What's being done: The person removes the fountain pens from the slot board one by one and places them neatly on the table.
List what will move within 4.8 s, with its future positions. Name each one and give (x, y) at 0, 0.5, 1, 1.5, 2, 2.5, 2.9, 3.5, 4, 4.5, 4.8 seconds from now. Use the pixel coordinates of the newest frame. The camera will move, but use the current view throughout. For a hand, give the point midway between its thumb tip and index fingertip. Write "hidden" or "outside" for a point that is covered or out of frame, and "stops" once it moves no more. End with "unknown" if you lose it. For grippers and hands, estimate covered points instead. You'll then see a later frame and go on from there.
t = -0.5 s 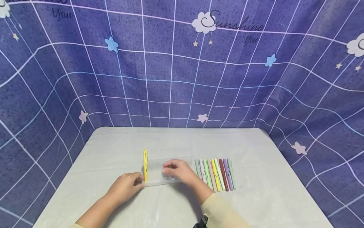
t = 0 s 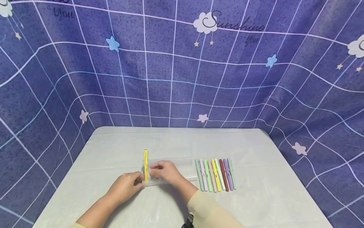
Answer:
yellow fountain pen: (146, 166) (146, 166) (148, 163) (158, 164) (171, 166) (184, 165) (194, 165) (211, 167) (228, 167) (237, 173) (236, 174)
right hand: (146, 170) (141, 170) (142, 167) (152, 168) (164, 169) (178, 168) (188, 168) (206, 169) (223, 168) (232, 175) (233, 177)

